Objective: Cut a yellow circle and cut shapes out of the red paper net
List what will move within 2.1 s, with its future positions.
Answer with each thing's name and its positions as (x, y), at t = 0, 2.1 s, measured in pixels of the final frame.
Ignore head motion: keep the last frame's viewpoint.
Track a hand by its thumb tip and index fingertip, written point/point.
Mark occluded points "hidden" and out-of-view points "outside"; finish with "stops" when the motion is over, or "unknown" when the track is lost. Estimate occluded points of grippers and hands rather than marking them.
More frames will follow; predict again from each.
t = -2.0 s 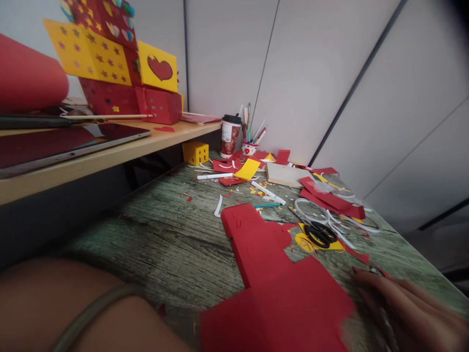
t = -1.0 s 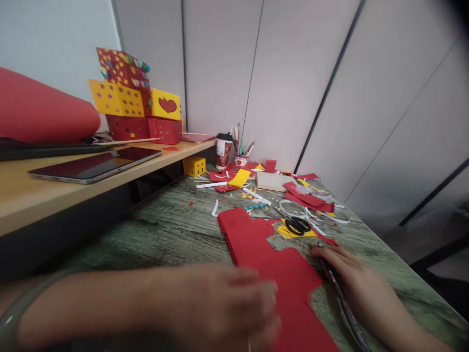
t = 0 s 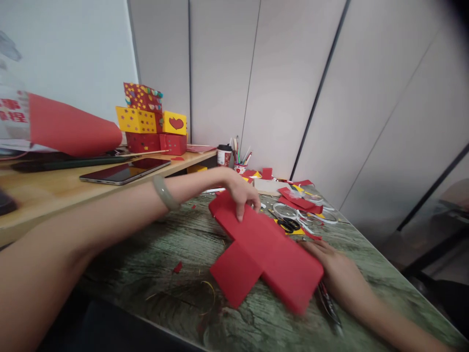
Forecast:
red cross-shaped paper net: (260, 246) (278, 231)
left hand: (242, 220)/(254, 219) (248, 207)/(256, 205)

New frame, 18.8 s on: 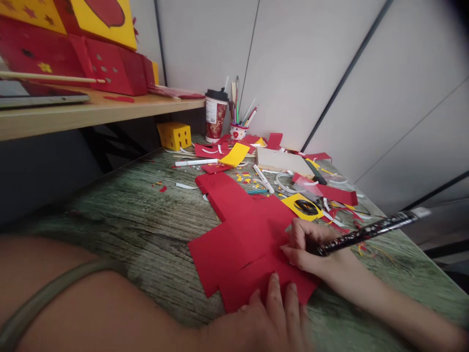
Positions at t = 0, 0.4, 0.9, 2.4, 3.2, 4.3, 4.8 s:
black patterned pen: (361, 236) (360, 238) (360, 238) (361, 234) (376, 243) (359, 241) (357, 238)

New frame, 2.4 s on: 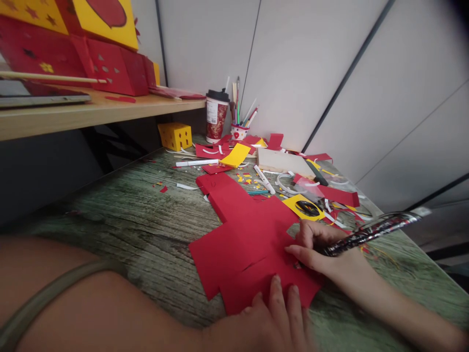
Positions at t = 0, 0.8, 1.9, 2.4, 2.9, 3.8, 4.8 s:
black patterned pen: (365, 236) (380, 245) (362, 242) (361, 240) (364, 244) (377, 244) (390, 239)
left hand: (282, 318)/(295, 303) (279, 323)/(303, 314) unknown
right hand: (289, 245)/(316, 258) (294, 247)/(316, 255) (290, 255)/(312, 264) (291, 254)/(315, 263) (289, 254)/(310, 265) (300, 254)/(322, 265) (305, 243)/(327, 252)

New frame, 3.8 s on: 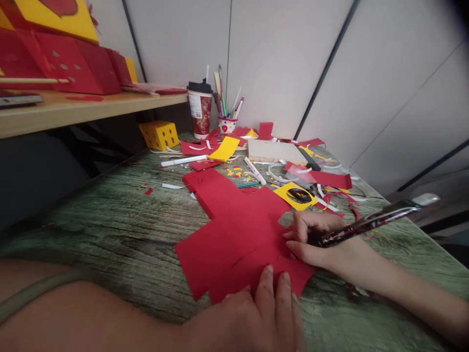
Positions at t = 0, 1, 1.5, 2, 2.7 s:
black patterned pen: (365, 225) (379, 219) (356, 202) (375, 233) (363, 226)
left hand: (273, 315)/(292, 301) (268, 302)/(291, 295) (268, 303)/(291, 296) (267, 314)/(290, 300) (269, 313)/(284, 304)
right hand: (289, 242)/(311, 252) (295, 231)/(317, 239) (303, 238)/(327, 239) (284, 245)/(308, 254) (296, 255)/(321, 259)

